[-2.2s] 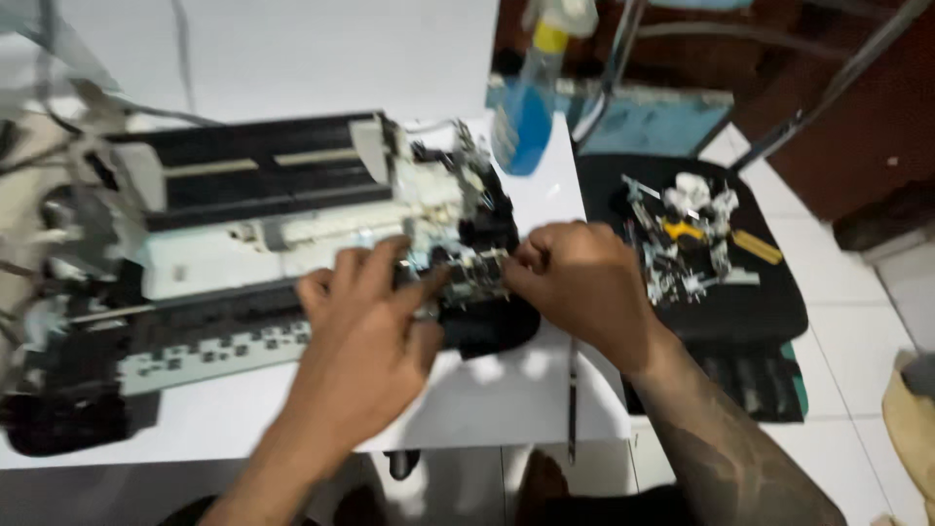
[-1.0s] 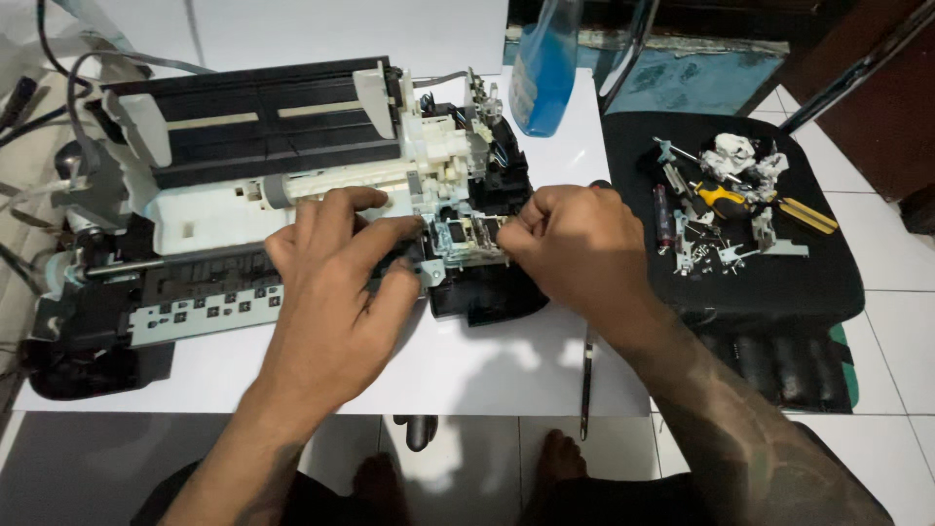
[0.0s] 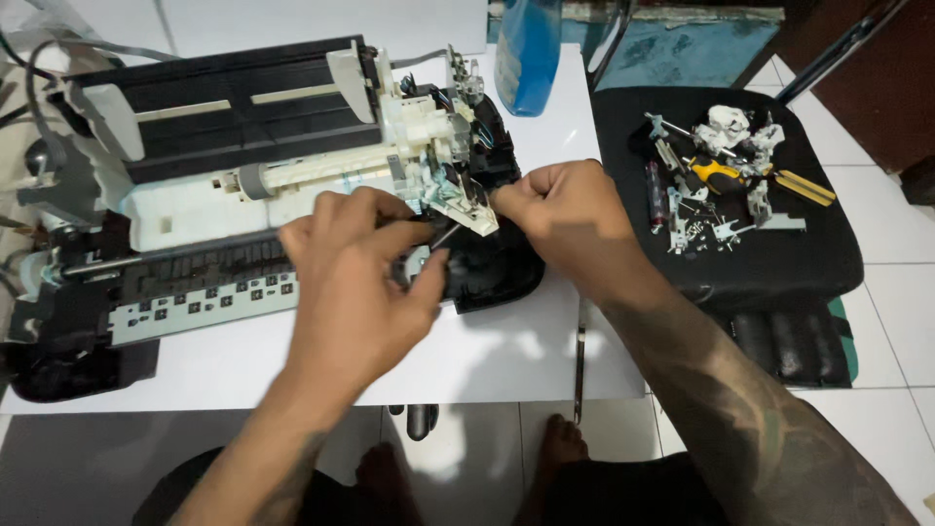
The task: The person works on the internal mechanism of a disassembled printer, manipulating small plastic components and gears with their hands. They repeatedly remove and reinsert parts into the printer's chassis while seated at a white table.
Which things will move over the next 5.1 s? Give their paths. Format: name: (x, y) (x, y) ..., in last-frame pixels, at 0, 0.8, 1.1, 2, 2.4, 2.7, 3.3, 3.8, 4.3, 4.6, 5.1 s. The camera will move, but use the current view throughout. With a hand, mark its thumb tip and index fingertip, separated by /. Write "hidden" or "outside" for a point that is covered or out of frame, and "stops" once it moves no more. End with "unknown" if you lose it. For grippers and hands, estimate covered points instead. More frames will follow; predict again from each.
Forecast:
white plastic printer capping assembly: (462, 205) (466, 193) (480, 184) (479, 192) (470, 199) (473, 203) (495, 207) (529, 184) (527, 183) (571, 157) (558, 160)
left hand: (443, 255)/(440, 235) (453, 242)/(445, 237) (443, 236)/(436, 235) (448, 244)/(439, 239) (388, 209)/(390, 215) (320, 213)/(333, 204) (355, 227)/(372, 225) (294, 238)/(285, 215) (288, 244)/(254, 204) (254, 237)/(260, 206) (281, 232)/(289, 198)
right hand: (494, 199)/(544, 225) (516, 197)/(512, 223) (534, 204)/(525, 233) (524, 200)/(542, 239) (525, 214)/(530, 238) (500, 208)/(518, 231) (515, 215)/(533, 233) (541, 211)/(554, 227) (539, 214)/(556, 234) (577, 215)/(597, 200) (563, 219)/(583, 212)

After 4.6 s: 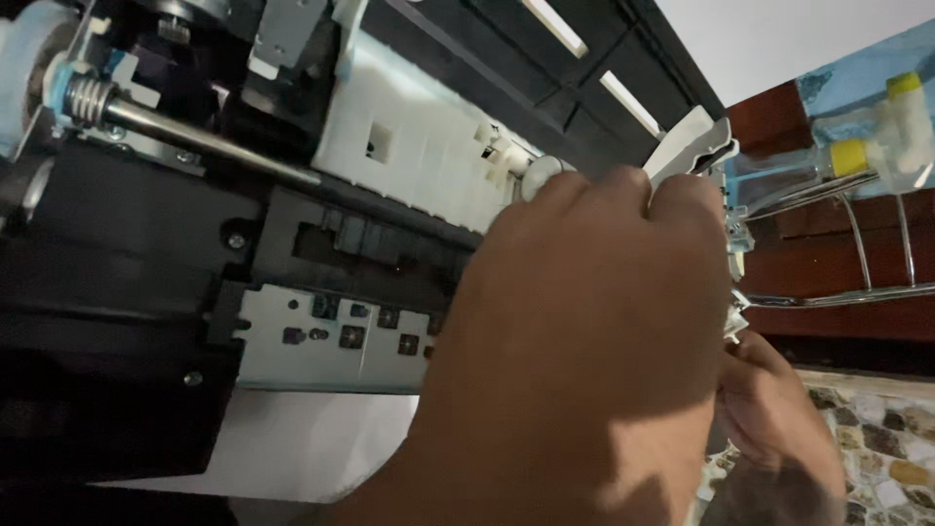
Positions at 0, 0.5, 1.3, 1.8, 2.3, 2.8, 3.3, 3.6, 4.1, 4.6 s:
left hand: (628, 313)/(667, 280) (645, 317)/(667, 275) (627, 343)/(669, 302) (633, 423)/(647, 282) (623, 344)/(649, 304) (637, 372)/(653, 320) (626, 339)/(652, 320) (614, 353)/(642, 318) (624, 343)/(647, 315) (613, 352)/(639, 321)
right hand: (701, 361)/(749, 374) (690, 358)/(740, 379) (695, 370)/(706, 375) (692, 363)/(698, 379) (676, 358)/(670, 341) (680, 360)/(669, 346) (679, 352)/(680, 354) (685, 354)/(732, 393) (682, 353)/(734, 401) (678, 354)/(699, 376)

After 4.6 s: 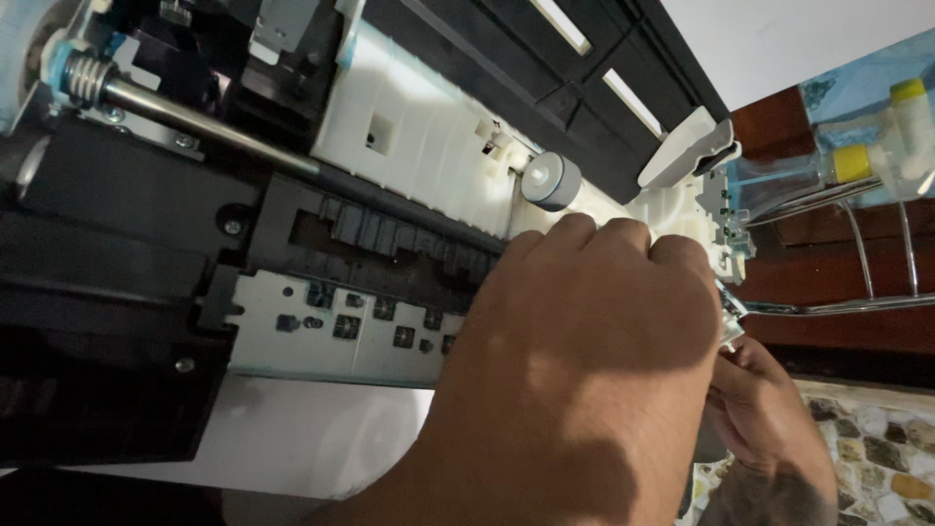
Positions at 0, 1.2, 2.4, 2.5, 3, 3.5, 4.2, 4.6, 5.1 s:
white plastic printer capping assembly: (730, 320) (653, 350) (655, 337) (659, 334) (658, 328) (663, 330) (681, 344) (679, 369) (679, 377)
left hand: (621, 354)/(648, 324) (610, 334)/(650, 326) (681, 329)/(668, 322) (684, 332)/(674, 330) (684, 345)/(667, 330) (697, 358)/(682, 351) (685, 370)/(683, 367) (661, 361)/(656, 352) (654, 359)/(653, 356)
right hand: (683, 360)/(704, 382) (695, 336)/(705, 375) (702, 339)/(694, 338) (692, 340)/(688, 339) (692, 341)/(681, 342) (698, 339)/(681, 338) (716, 346)/(700, 350) (722, 361)/(701, 362) (713, 372)/(702, 385)

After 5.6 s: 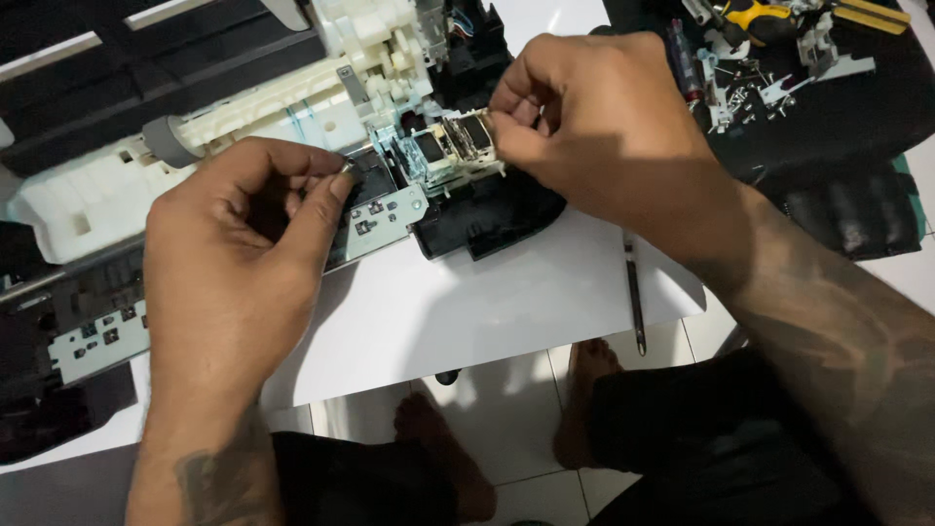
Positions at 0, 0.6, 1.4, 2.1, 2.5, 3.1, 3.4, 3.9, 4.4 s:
white plastic printer capping assembly: (451, 150) (444, 149) (435, 147) (427, 145) (420, 150) (432, 141) (419, 137) (424, 132) (416, 129)
left hand: (336, 182)/(342, 178) (336, 182)/(343, 179) (337, 182)/(346, 182) (323, 182)/(334, 178) (311, 177)/(323, 175) (308, 181)/(333, 161) (333, 187)/(344, 174) (363, 180)/(379, 174) (409, 264)/(438, 219)
right hand: (497, 117)/(510, 133) (484, 116)/(493, 120) (481, 117)/(498, 124) (490, 121)/(505, 136) (481, 131)/(482, 126) (504, 132)/(501, 114) (483, 132)/(491, 133) (483, 126)/(501, 136) (474, 125)/(494, 130)

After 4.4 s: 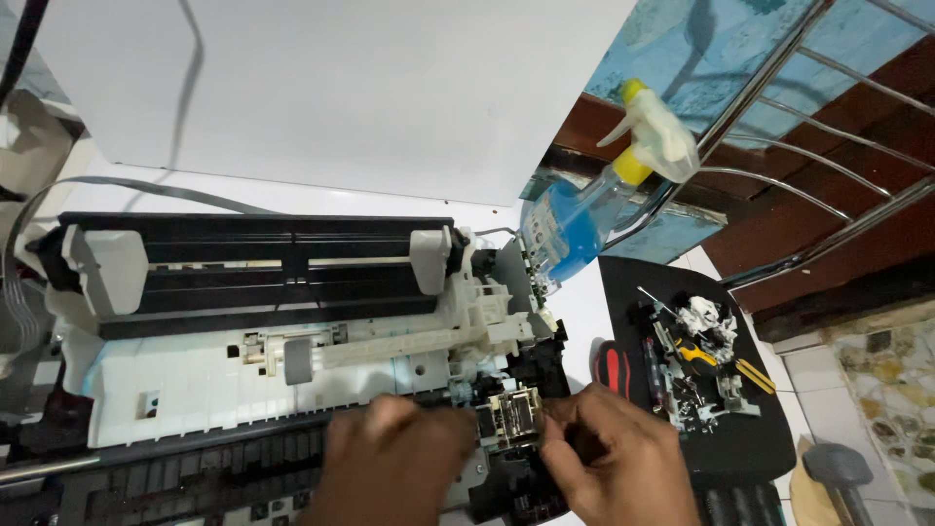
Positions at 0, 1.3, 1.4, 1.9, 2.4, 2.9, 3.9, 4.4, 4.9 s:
left hand: (441, 513)/(472, 467) (442, 436)/(451, 420) (440, 437)/(453, 423) (443, 430)/(448, 409) (439, 439)/(444, 408) (430, 431)/(424, 405) (385, 397)/(385, 380) (375, 384)/(378, 376) (404, 398)/(405, 388)
right hand: (547, 423)/(559, 430) (555, 407)/(560, 414) (543, 414)/(545, 417) (549, 408)/(558, 428) (556, 418)/(568, 427) (554, 417)/(556, 425) (687, 412)/(676, 407) (751, 440)/(720, 459) (715, 482)/(698, 465)

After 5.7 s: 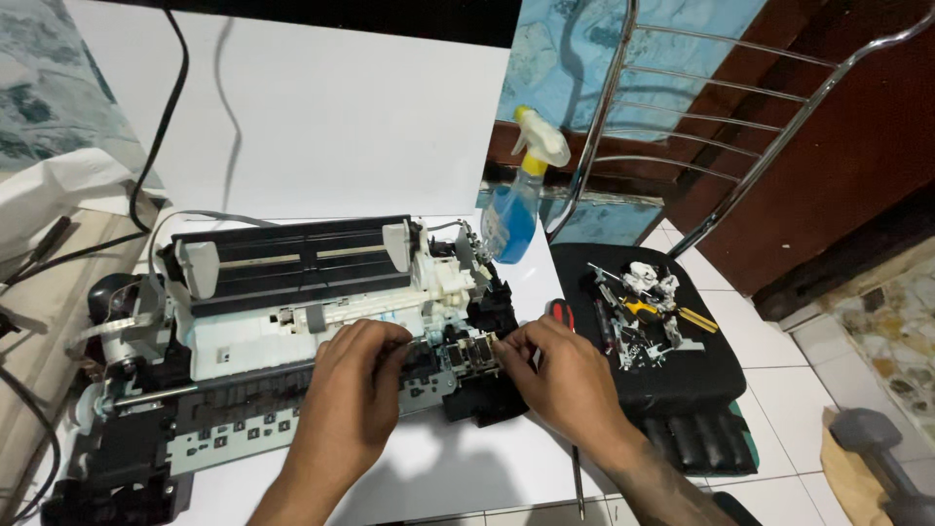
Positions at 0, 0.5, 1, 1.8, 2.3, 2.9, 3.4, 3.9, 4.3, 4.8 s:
white plastic printer capping assembly: (470, 355) (476, 352) (476, 352) (476, 352) (476, 352) (476, 352) (476, 352) (476, 352) (471, 357) (494, 338)
crumpled stained white tissue: (649, 281) (649, 281) (649, 281) (639, 277) (694, 249) (695, 268) (672, 278) (658, 288) stops
left hand: (404, 352)/(407, 350) (407, 351)/(410, 348) (404, 351)/(411, 350) (405, 350)/(410, 352) (406, 351)/(410, 353) (411, 353)/(411, 355) (410, 351)/(411, 356) (408, 359)/(412, 364) (409, 361)/(413, 361) (422, 359)/(422, 358)
right hand: (499, 348)/(516, 364) (543, 323)/(535, 332) (780, 301)/(767, 322) (643, 262)/(642, 262) (694, 259)/(686, 227) (711, 258)/(715, 258) (690, 266)/(695, 260) (525, 329)/(531, 336) (490, 348)/(510, 358) (515, 336)/(538, 364)

